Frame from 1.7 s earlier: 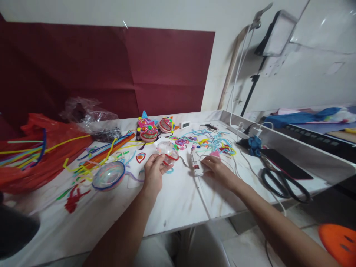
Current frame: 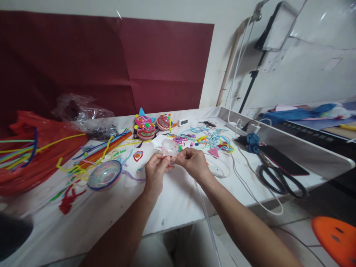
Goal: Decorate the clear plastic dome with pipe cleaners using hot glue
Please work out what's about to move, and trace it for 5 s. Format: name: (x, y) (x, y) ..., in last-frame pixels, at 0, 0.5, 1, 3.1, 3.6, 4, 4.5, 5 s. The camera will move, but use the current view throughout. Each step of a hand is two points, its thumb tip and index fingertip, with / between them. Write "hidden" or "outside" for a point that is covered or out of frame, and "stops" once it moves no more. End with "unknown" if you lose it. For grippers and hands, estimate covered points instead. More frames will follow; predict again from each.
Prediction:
small clear plastic dome with red pipe cleaner trim: (170, 150) (171, 151) (173, 151) (178, 158) (179, 158) (179, 158) (178, 156) (170, 150)
left hand: (172, 154)/(164, 160) (173, 155)/(165, 160) (174, 155)/(166, 160) (178, 158)/(171, 163) (180, 159)/(173, 164) (181, 159)/(174, 164) (179, 158)/(172, 163) (172, 153)/(165, 159)
right hand: (167, 157)/(179, 160) (166, 159)/(180, 161) (168, 159)/(180, 162) (175, 161)/(188, 163) (175, 163)/(189, 165) (175, 163)/(188, 165) (174, 162)/(187, 163) (167, 157)/(179, 156)

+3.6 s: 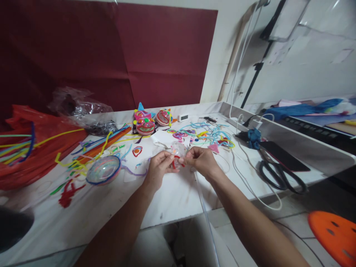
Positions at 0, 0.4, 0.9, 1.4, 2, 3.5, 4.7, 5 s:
small clear plastic dome with red pipe cleaner trim: (177, 154) (177, 154) (177, 152) (169, 145) stops
left hand: (178, 154)/(171, 160) (179, 154)/(172, 160) (177, 154)/(171, 159) (170, 148)/(164, 154) (172, 148)/(165, 154) (174, 150)/(167, 157) (171, 149)/(164, 154) (170, 149)/(163, 154)
right hand: (173, 159)/(188, 161) (174, 158)/(187, 160) (172, 157)/(186, 159) (166, 153)/(178, 152) (165, 153)/(178, 152) (169, 156)/(179, 155) (166, 151)/(177, 154) (166, 152)/(178, 155)

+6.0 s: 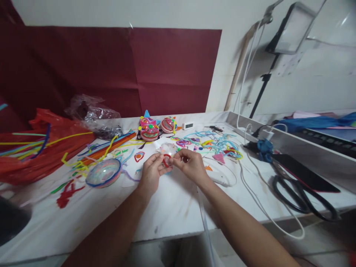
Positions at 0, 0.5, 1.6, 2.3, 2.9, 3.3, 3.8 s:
right hand: (168, 159)/(174, 162) (168, 159)/(174, 160) (167, 158)/(178, 156) stops

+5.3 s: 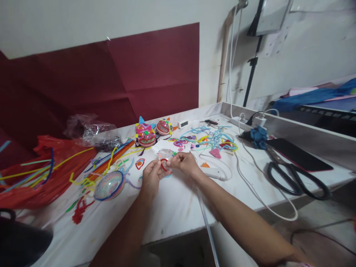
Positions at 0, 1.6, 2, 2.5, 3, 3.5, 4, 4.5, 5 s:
white hot glue gun: (210, 171) (210, 171) (210, 171) (193, 168) (194, 165) (196, 158) (200, 159) (193, 164) (191, 163)
right hand: (161, 163)/(174, 163) (170, 166)/(170, 167) (169, 167)/(170, 168) (204, 171)/(192, 166) (207, 172)/(195, 162) (206, 168)/(197, 155) (206, 171)/(198, 172) (199, 176)/(191, 176) (198, 176)/(191, 177)

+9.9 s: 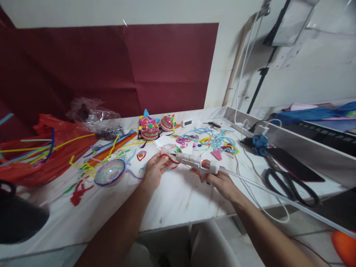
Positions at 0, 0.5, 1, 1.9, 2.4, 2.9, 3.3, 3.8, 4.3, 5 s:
white hot glue gun: (200, 164) (199, 161) (212, 156) (196, 162) (210, 170) stops
right hand: (202, 177)/(199, 175) (202, 172)/(196, 173) (213, 167)/(208, 169) (207, 170)/(201, 169) (174, 161)/(173, 166) (171, 160)/(174, 166) (172, 160)/(174, 165) stops

